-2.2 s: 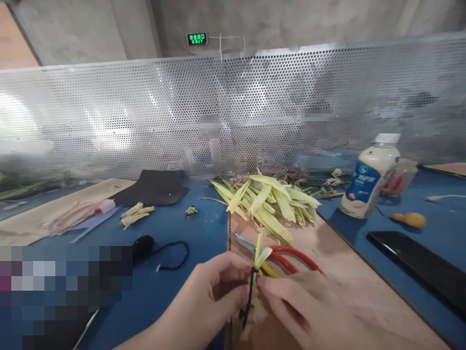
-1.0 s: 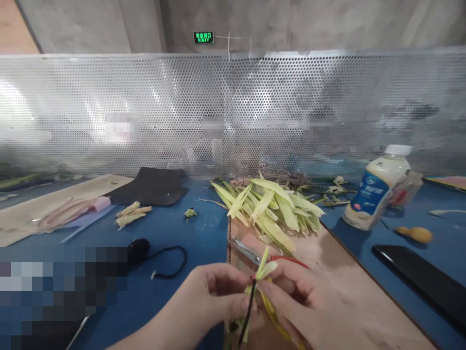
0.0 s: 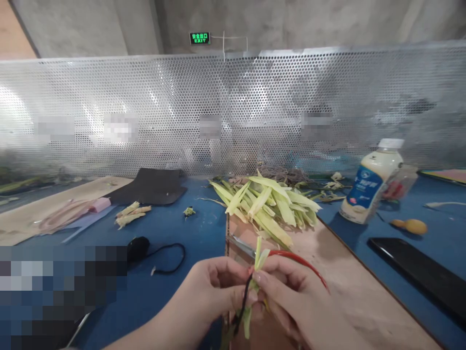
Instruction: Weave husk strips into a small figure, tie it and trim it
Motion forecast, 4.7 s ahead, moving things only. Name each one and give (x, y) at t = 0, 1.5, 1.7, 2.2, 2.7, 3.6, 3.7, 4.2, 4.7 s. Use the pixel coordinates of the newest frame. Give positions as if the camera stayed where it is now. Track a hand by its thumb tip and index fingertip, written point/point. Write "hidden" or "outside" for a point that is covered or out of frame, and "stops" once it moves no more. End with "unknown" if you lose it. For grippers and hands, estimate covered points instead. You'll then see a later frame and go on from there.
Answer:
woven green husk figure: (250, 292) (242, 292) (246, 287) (250, 292) (254, 293) (242, 277) (240, 277) (240, 275) (243, 277)
short black tying string: (248, 286) (244, 275) (247, 274) (250, 280) (255, 280) (243, 259) (241, 258) (240, 260) (246, 261)
left hand: (266, 294)/(253, 286) (242, 264)/(247, 263) (241, 269)/(244, 276) (238, 272)/(242, 286) (234, 272)/(239, 290) (237, 263)/(237, 269) (236, 262)/(236, 263) (229, 260)/(232, 260) (242, 272)/(245, 267)
right hand: (250, 269)/(252, 285) (250, 277)/(252, 288) (257, 274)/(254, 283) (263, 273)/(261, 287) (275, 275)/(273, 291) (264, 267)/(254, 265) (265, 269)/(255, 268) (267, 273)/(256, 278) (267, 269)/(249, 268)

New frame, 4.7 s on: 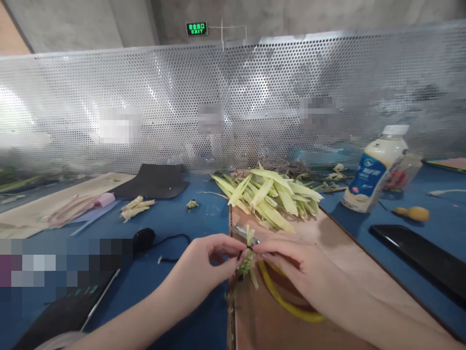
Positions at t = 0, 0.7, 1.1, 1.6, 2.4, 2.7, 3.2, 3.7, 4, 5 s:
woven green husk figure: (247, 262) (246, 270) (243, 269) (240, 271) (236, 271) (236, 273) (236, 273) (238, 272) (238, 270) (239, 274)
short black tying string: (249, 248) (251, 252) (247, 252) (240, 258) (231, 239) (229, 236) (238, 243) (239, 247) stops
left hand: (245, 258)/(248, 253) (239, 244)/(238, 252) (239, 243)/(238, 249) (243, 260)/(248, 268) (238, 240)/(245, 257) (235, 235)/(243, 252) (237, 249)/(241, 232) (236, 246)/(243, 248) (235, 245)/(241, 246) (237, 259)/(241, 257)
right hand: (270, 255)/(252, 255) (270, 249)/(259, 252) (269, 253)/(258, 250) (244, 258)/(239, 265) (243, 251)/(238, 253) (245, 250)/(246, 258) (249, 247)/(246, 253) stops

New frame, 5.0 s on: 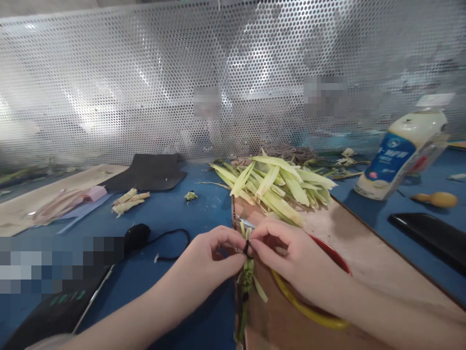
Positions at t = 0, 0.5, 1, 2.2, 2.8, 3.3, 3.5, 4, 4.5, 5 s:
woven green husk figure: (247, 275) (246, 275) (242, 275) (242, 277) (241, 276) (240, 274) (238, 274) (238, 266) (241, 269) (238, 275)
short black tying string: (247, 247) (244, 248) (241, 250) (245, 258) (245, 258) (244, 255) (243, 254) (245, 244) (248, 247) (248, 252)
left hand: (244, 257)/(249, 255) (250, 251)/(244, 253) (237, 239)/(238, 256) (230, 253)/(224, 264) (226, 254)/(221, 266) (223, 244)/(218, 258) (221, 243)/(217, 257) (218, 233)/(215, 251) (228, 236)/(220, 252) (234, 230)/(230, 250)
right hand: (253, 243)/(251, 250) (252, 246)/(250, 252) (252, 250)/(249, 260) (264, 256)/(261, 263) (269, 260)/(265, 263) (269, 262)/(275, 272) (270, 263)/(276, 271) (277, 254)/(273, 255) (276, 252)/(272, 255) (280, 251)/(273, 248)

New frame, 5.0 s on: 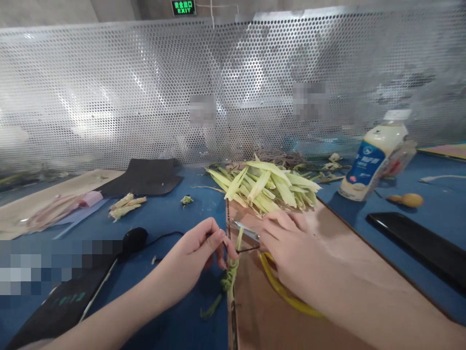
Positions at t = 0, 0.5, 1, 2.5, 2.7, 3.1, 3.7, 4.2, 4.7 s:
woven green husk figure: (231, 272) (231, 279) (244, 274) (241, 291) (240, 289) (238, 288) (244, 290) (255, 293) (254, 291)
short black tying string: (240, 251) (238, 251) (241, 246) (237, 256) (237, 249) (235, 248) (240, 256) (243, 257) (247, 261)
left hand: (227, 230)/(223, 249) (227, 231)/(220, 253) (231, 232)/(228, 252) (242, 262)/(243, 273) (236, 257)/(240, 270) (235, 252)/(237, 265) (240, 255)/(241, 270) (242, 257)/(248, 265) (239, 259)/(252, 260)
right hand: (269, 250)/(263, 247) (265, 242)/(267, 248) (265, 235)/(262, 244) (244, 254)/(240, 257) (245, 252)/(240, 249) (246, 261)/(248, 268) (244, 264)/(251, 268) (251, 260)/(241, 264) (248, 262)/(253, 274)

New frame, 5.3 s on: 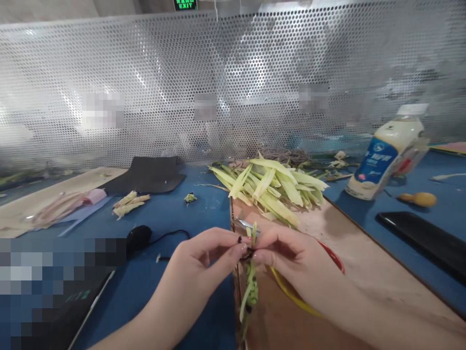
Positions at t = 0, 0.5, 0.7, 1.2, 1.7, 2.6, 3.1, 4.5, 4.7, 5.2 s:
woven green husk figure: (251, 285) (246, 272) (243, 268) (239, 257) (237, 251) (236, 248) (242, 252) (249, 268) (247, 272) (247, 282)
short black tying string: (247, 253) (245, 241) (241, 239) (237, 232) (236, 227) (234, 226) (240, 230) (242, 242) (245, 249) (247, 253)
left hand: (245, 247)/(249, 251) (236, 233)/(240, 245) (233, 229)/(238, 238) (226, 223)/(231, 230) (221, 220)/(227, 226) (216, 220)/(219, 230) (232, 229)/(229, 242) (242, 236)/(243, 249) (242, 233)/(241, 251) (242, 235)/(238, 250)
right hand: (252, 253)/(254, 258) (255, 241)/(257, 249) (254, 241)/(259, 250) (258, 232)/(261, 240) (260, 227)/(263, 235) (267, 225)/(271, 237) (271, 226)/(264, 217) (265, 247)/(256, 259) (268, 247)/(255, 255) (273, 243)/(261, 254)

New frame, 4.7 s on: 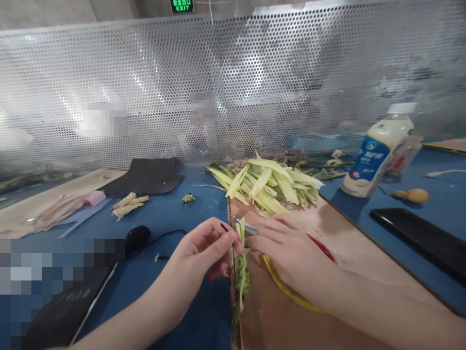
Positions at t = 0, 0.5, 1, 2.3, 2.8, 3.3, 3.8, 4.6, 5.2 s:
woven green husk figure: (242, 268) (242, 278) (250, 240) (255, 257) (256, 259) (253, 259) (254, 258) (249, 253) (244, 267)
short black tying string: (240, 246) (242, 250) (260, 229) (266, 237) (267, 238) (265, 237) (266, 241) (261, 235) (250, 252)
left hand: (237, 231)/(236, 248) (236, 232)/(233, 248) (248, 249)/(247, 248) (266, 288)/(255, 274) (263, 287)/(253, 281) (259, 279)/(249, 280) (258, 278)/(250, 275) (252, 275)/(247, 272) (246, 248)/(250, 239)
right hand: (263, 244)/(250, 252) (267, 240)/(257, 252) (259, 219)/(254, 228) (259, 254)/(247, 246) (256, 254)/(251, 249) (255, 250)/(253, 248) (263, 245)/(247, 243) (253, 249)/(245, 244) (242, 270)/(236, 264)

